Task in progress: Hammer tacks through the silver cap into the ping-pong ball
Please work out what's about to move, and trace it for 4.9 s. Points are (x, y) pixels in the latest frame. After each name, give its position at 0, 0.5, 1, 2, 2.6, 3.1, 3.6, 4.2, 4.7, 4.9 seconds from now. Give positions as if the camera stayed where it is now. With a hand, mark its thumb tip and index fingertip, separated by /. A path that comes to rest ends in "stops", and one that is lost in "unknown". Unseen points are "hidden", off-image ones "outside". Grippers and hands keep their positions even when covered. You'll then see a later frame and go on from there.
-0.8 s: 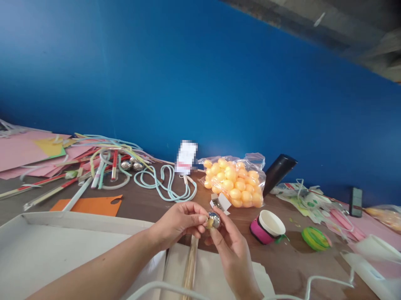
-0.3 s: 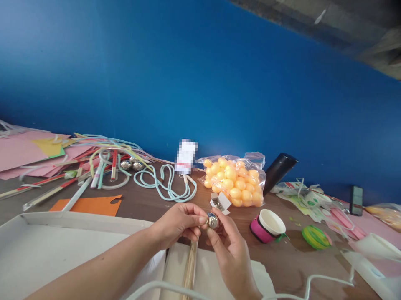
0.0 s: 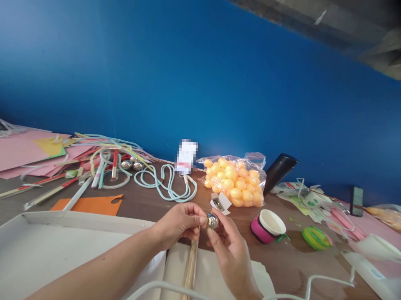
ping-pong ball with silver cap: (212, 222) (212, 222) (212, 222) (211, 224) (209, 223) (207, 222) (207, 224) (194, 199) (188, 194) (187, 194)
small wooden-handled hammer: (191, 264) (191, 264) (191, 264) (191, 264) (191, 264) (191, 264) (191, 264) (192, 254) (213, 249) (217, 235)
left hand: (208, 219)/(204, 220) (207, 219)/(204, 220) (207, 220)/(204, 221) (209, 221)/(202, 221) (208, 221)/(200, 221) (206, 210)/(206, 221) (208, 220)/(213, 225) (191, 194)/(194, 195) (187, 191)/(187, 191) (187, 191)/(189, 190)
right hand: (212, 229)/(214, 210) (212, 229)/(213, 210) (212, 229)/(213, 210) (211, 231)/(212, 212) (210, 230)/(209, 211) (210, 226)/(210, 208) (207, 225)/(206, 210) (191, 253)/(198, 221) (206, 235)/(200, 240) (217, 223)/(214, 215)

